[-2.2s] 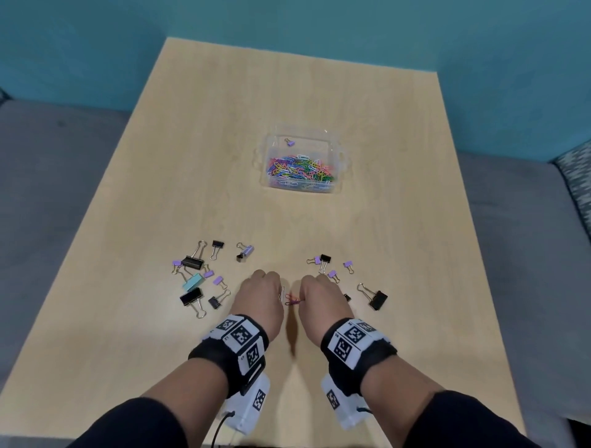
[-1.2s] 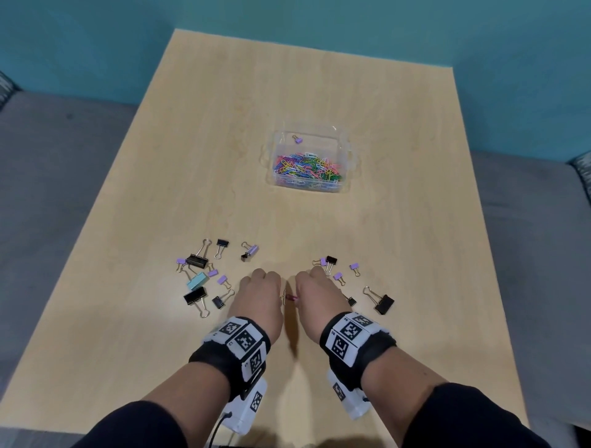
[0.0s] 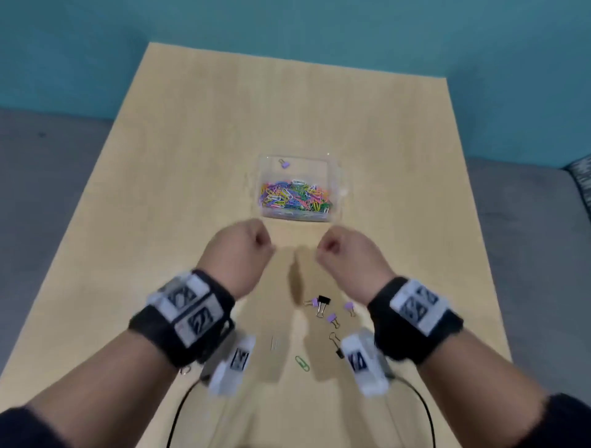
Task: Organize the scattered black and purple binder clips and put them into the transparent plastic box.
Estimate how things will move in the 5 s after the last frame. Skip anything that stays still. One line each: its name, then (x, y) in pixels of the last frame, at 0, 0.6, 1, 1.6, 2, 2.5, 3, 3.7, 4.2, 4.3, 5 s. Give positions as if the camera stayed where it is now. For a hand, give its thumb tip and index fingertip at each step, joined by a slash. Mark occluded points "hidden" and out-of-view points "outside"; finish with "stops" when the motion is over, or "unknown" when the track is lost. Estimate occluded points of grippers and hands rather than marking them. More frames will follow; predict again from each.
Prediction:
small purple binder clip: (237, 292) (237, 292) (237, 292) (237, 292) (237, 292) (237, 292) (237, 292) (239, 282) (273, 164) (281, 154) hidden
small black binder clip: (323, 300) (323, 300) (323, 300) (323, 300) (323, 300) (323, 300) (334, 292) (350, 279) (326, 179) (326, 166) hidden
small purple binder clip: (349, 307) (349, 307) (349, 307) (349, 307) hidden hidden hidden (352, 274) hidden hidden hidden
left hand: (271, 243)/(265, 246) (268, 367)/(279, 358) (264, 205)/(273, 203) (179, 282)/(181, 274) (208, 288)/(210, 285) (206, 295)/(215, 294) (203, 295)/(213, 292) (238, 287)/(233, 287) (261, 166)/(274, 164) (271, 152)/(283, 150) (181, 269)/(176, 265)
right hand: (323, 252)/(322, 253) (316, 377)/(292, 360) (322, 209)/(316, 211) (360, 308)/(363, 299) (350, 303)/(351, 304) (361, 298)/(350, 299) (315, 304)/(323, 303) (343, 267)/(338, 260) (320, 164)/(317, 162) (318, 154)/(319, 149) (313, 302)/(307, 286)

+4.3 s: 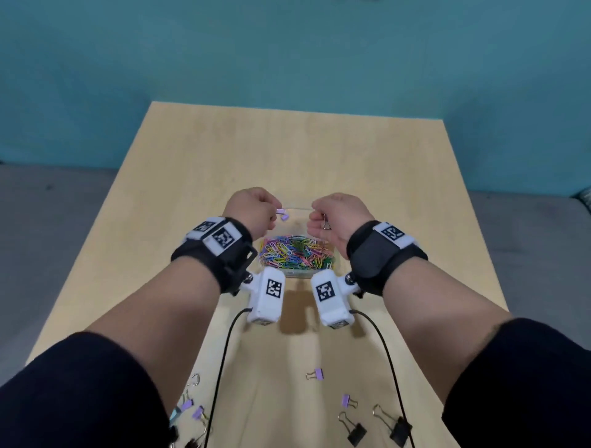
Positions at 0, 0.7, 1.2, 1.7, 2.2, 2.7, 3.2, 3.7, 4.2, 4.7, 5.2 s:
large black binder clip: (169, 385) (169, 385) (187, 377) hidden hidden hidden hidden hidden hidden hidden hidden
large black binder clip: (167, 443) (167, 443) (167, 443) (167, 443) (167, 443) (167, 443) (167, 443) (167, 443) outside outside outside
small purple binder clip: (318, 374) (318, 374) hidden hidden hidden (360, 331) hidden hidden hidden hidden hidden
small purple binder clip: (346, 401) (346, 401) (346, 401) (346, 401) (353, 374) (360, 347) (330, 216) hidden hidden hidden hidden
left hand: (268, 212)/(280, 211) (173, 343)/(168, 338) (180, 386)/(178, 373) (111, 389)/(127, 365) (158, 386)/(148, 392) (169, 369)/(172, 378) (269, 205)/(275, 208) (186, 312)/(191, 309) (176, 445)/(154, 442) outside outside
right hand: (317, 212)/(317, 208) (318, 378)/(311, 358) (332, 379)/(317, 378) (369, 381)/(354, 386) (344, 402)/(340, 401) (349, 324)/(346, 330) (321, 199)/(320, 200) (373, 310)/(367, 299) (385, 438)/(388, 418) (391, 436)/(380, 432) (341, 441)/(361, 438)

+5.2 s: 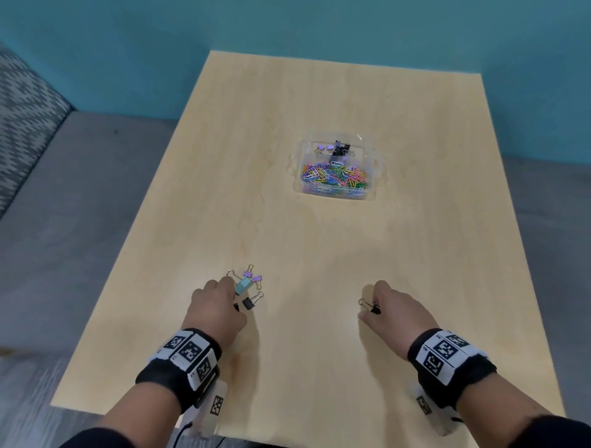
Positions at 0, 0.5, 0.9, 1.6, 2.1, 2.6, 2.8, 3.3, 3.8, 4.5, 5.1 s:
teal binder clip: (243, 285) (243, 285) (243, 285) (243, 285) (243, 285) (249, 277) (249, 273) (212, 233) (268, 195) (330, 153) (330, 153)
large black binder clip: (235, 307) (281, 212) (312, 147) stops
medium black binder clip: (374, 309) (390, 274) (394, 270) (422, 252) (387, 202) (342, 146) hidden hidden hidden hidden hidden
left hand: (228, 315)/(231, 305) (239, 324)/(223, 319) (261, 414)/(261, 356) (403, 369)/(402, 358) (304, 326)/(307, 322) (264, 278)/(249, 270) (258, 272)/(246, 271) (233, 233)/(221, 229) (326, 146)/(320, 132) (256, 230)/(251, 239) (251, 301)/(245, 296)
right hand: (363, 307)/(380, 305) (386, 282)/(392, 288) (389, 281)/(390, 284) (413, 261)/(415, 263) (379, 211)/(377, 210) (348, 149)/(347, 145) (343, 140)/(341, 129) (288, 287)/(263, 272) (283, 280)/(273, 268) (302, 260)/(293, 260) (270, 276)/(265, 271)

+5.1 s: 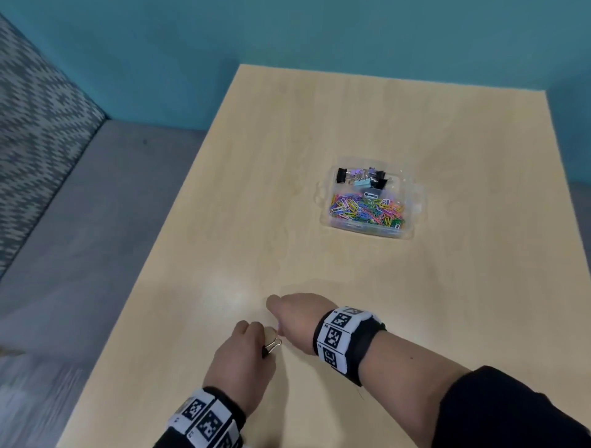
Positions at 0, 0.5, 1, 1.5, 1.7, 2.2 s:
left hand: (267, 353)/(261, 352) (340, 190)/(337, 182) (302, 197)/(301, 199) (223, 339)/(211, 348) (228, 342)/(228, 346) (337, 212)/(346, 209)
right hand: (290, 323)/(284, 319) (400, 179)/(400, 177) (403, 181)/(398, 177) (420, 334)/(429, 342) (426, 345)/(433, 353) (458, 369)/(461, 369)

